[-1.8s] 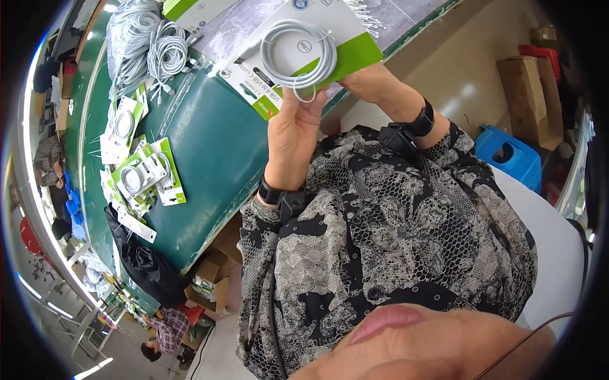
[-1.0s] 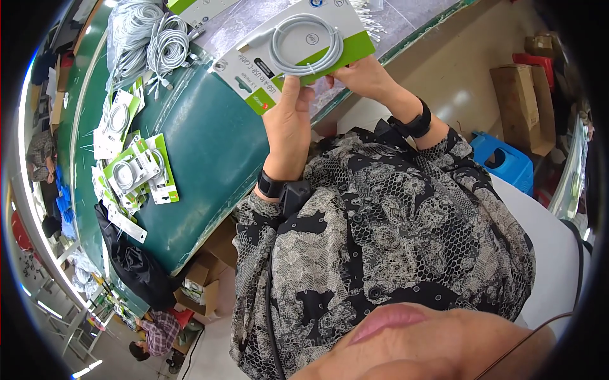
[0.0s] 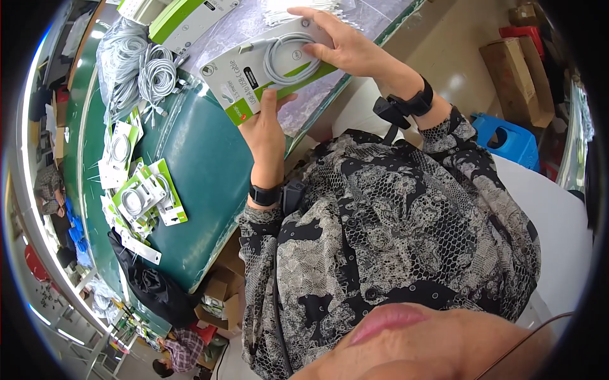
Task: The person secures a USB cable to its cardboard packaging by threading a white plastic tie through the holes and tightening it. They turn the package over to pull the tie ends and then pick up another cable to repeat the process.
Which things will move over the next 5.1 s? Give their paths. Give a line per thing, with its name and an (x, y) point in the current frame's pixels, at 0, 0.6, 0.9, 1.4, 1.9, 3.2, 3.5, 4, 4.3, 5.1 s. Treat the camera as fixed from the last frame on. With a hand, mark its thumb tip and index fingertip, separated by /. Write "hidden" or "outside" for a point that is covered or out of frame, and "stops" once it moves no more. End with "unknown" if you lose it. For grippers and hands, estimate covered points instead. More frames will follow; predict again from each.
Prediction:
green and white packaging card: (271, 66) (251, 65) (252, 62) (249, 55) (255, 59) (282, 85) (293, 89) (277, 120) (188, 157) (237, 109)
coiled white USB cable: (290, 59) (268, 60) (269, 61) (271, 57) (272, 60) (279, 91) (291, 95) (274, 138) (189, 162) (237, 113)
white plastic tie: hidden hidden hidden hidden hidden (305, 70) (318, 77) (291, 133) hidden hidden
left hand: (268, 88)/(262, 78) (283, 72)/(264, 63) (269, 73)/(248, 67) (291, 73)/(276, 63) (280, 74)/(275, 63) (274, 113)/(278, 95) (285, 117)/(287, 99) (271, 152)/(272, 134) (206, 183)/(204, 161) (243, 135)/(244, 116)
right hand: (306, 50)/(294, 12) (287, 55)/(288, 18) (292, 57)/(295, 22) (286, 52)/(294, 30) (285, 47)/(286, 32) (289, 84)/(277, 66) (294, 101)/(278, 80) (278, 140)/(265, 128) (293, 79)/(293, 77) (301, 22)/(295, 20)

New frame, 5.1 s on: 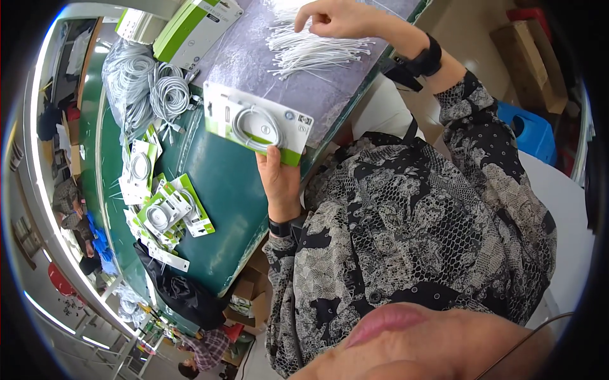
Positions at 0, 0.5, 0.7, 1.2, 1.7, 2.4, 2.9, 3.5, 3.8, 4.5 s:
green and white packaging card: (257, 123) (250, 90) (244, 83) (246, 80) (257, 76) (253, 82) (235, 72) (391, 140) (397, 146) (401, 160)
coiled white USB cable: (257, 128) (243, 92) (244, 89) (248, 83) (252, 77) (271, 84) (266, 79) hidden hidden hidden
white plastic tie: hidden hidden (251, 56) (255, 55) (256, 56) hidden hidden hidden (358, 43) (384, 53)
white plastic tie: hidden (287, 91) (270, 100) (273, 101) (267, 98) (309, 105) (298, 96) (268, 120) (282, 148) (293, 166)
left hand: (266, 150)/(264, 130) (245, 117)/(258, 102) (250, 109)/(254, 103) (258, 109)/(256, 102) (265, 100)/(276, 80) (286, 108)/(270, 84) (286, 103)/(272, 87) (312, 126)/(300, 112) (323, 134)/(318, 120) (335, 139)/(333, 126)
right hand: (313, 29)/(305, 26) (302, 72)/(292, 65) (293, 95)/(289, 88) (290, 96)/(289, 90) (303, 88)/(296, 80) (340, 97)/(330, 103) (322, 105)/(311, 106) (344, 118)/(317, 85) (362, 111)/(336, 78) (364, 122)/(348, 94)

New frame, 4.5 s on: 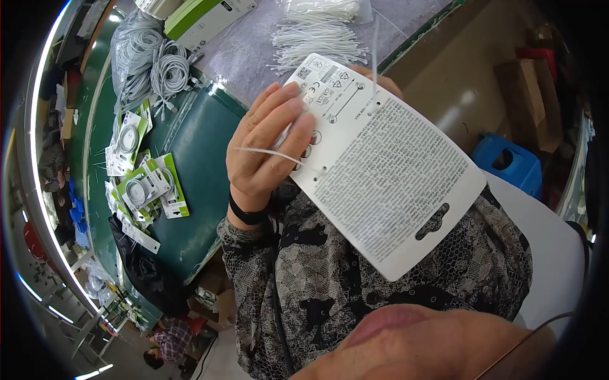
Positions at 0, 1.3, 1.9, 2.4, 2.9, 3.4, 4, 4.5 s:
green and white packaging card: (379, 161) (248, 50) (364, 102) (360, 98) (266, 66) (276, 63) (238, 62) (260, 67)
coiled white USB cable: hidden (282, 63) hidden hidden (279, 68) (278, 66) (227, 63) (254, 75)
white plastic tie: (375, 57) hidden (315, 48) (327, 48) (288, 44) (297, 45) (283, 49) (273, 53)
white plastic tie: (272, 153) (286, 83) (276, 119) (298, 118) (297, 103) (295, 92) (281, 99) (268, 106)
left hand: (316, 133)/(315, 116) (287, 91)/(271, 77) (308, 103)/(304, 91) (306, 103)/(308, 89) (278, 97)/(273, 81) (279, 94)/(278, 80) (231, 88)/(230, 77) (251, 95)/(250, 78)
right hand: (348, 122)/(336, 93) (310, 84)/(299, 74) (307, 98)/(300, 84) (304, 93)/(301, 75) (302, 81)/(290, 57) (307, 97)/(297, 79) (323, 128)/(311, 132) (293, 131)/(285, 123)

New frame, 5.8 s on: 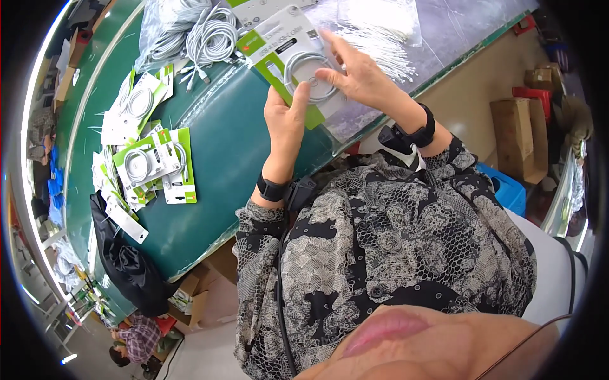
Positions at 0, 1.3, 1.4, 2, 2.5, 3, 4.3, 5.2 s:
green and white packaging card: (297, 66) (146, 161) stops
coiled white USB cable: (311, 77) (138, 165) stops
coiled white USB cable: (213, 42) (213, 42) (212, 40) (192, 45) (196, 38) (300, 25) (328, 81) (342, 25)
left hand: (297, 83)/(300, 77) (194, 53)/(188, 56) (199, 50)/(190, 52) (178, 59)/(180, 60) (187, 58)/(190, 51) (299, 94)/(304, 77) (315, 82)/(318, 81) outside
right hand: (321, 73)/(320, 38) (332, 107)/(324, 100) (333, 110)/(327, 106) (335, 108)/(331, 107) (333, 107)/(331, 105) (325, 35)/(308, 32) (342, 75)/(337, 81) (358, 27)/(342, 24)

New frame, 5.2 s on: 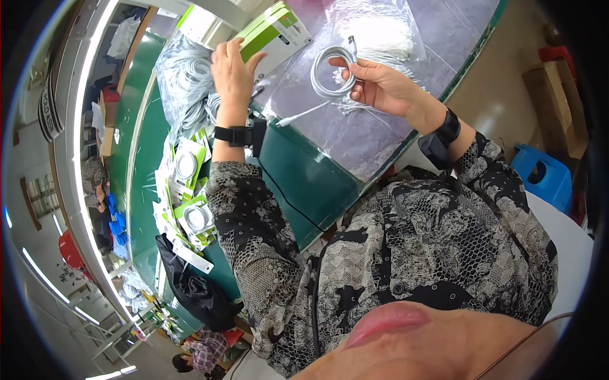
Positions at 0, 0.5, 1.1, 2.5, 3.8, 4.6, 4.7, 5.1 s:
coiled white USB cable: (334, 72) (327, 42) (307, 70) (331, 101) (332, 120) (284, 109) (281, 112) (286, 110)
green and white packaging card: (274, 43) (266, 47) (286, 86) (320, 113) (334, 125) (298, 105) (296, 108) (302, 105)
left hand: (257, 47)/(247, 43) (244, 54)/(239, 55) (323, 98)/(306, 82) (337, 123)/(320, 103) (341, 130)/(341, 112) (291, 116)/(282, 103) (287, 121)/(278, 107) (291, 118)/(287, 105)
right hand: (351, 67)/(336, 67) (340, 53)/(329, 56) (326, 83)/(315, 83) (362, 112)/(356, 106) (365, 127)/(354, 127) (383, 123)/(373, 117) (395, 113)/(389, 107) (388, 93)/(387, 88)

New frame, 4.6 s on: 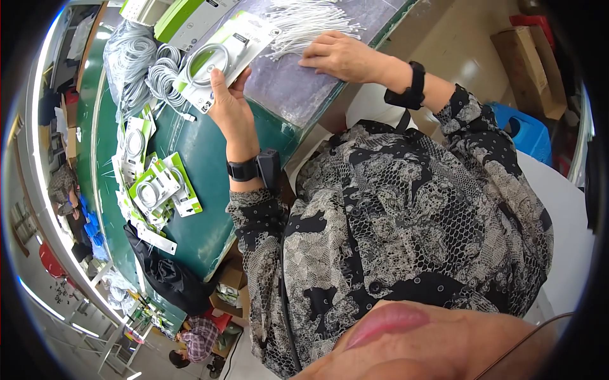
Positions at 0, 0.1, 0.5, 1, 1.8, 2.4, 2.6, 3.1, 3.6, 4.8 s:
coiled white USB cable: (207, 65) (205, 69) (210, 65) (220, 60) (221, 48) (222, 51) (221, 51) (216, 35) (212, 33) (227, 32)
green and white packaging card: (225, 60) (223, 63) (228, 59) (238, 55) (239, 42) (240, 44) (239, 44) (238, 17) (222, 18) (232, 20)
white plastic tie: hidden hidden hidden hidden hidden hidden (302, 32) (253, 50) stops
left hand: (215, 70)/(209, 60) (211, 76)/(206, 66) (215, 72)/(213, 62) (226, 67)/(222, 56) (222, 56)/(228, 43) (222, 60)/(229, 47) (221, 60)/(228, 47) (210, 51)/(223, 38) (209, 54)/(220, 48) (220, 52)/(233, 41)
right hand: (318, 67)/(306, 62) (330, 55)/(321, 49) (322, 37)/(320, 32) (324, 32)/(325, 28) (323, 24)/(326, 22) (320, 32)/(322, 29) (318, 28)/(318, 24) (282, 42)/(281, 36) (283, 36)/(285, 29) (279, 40)/(282, 35)

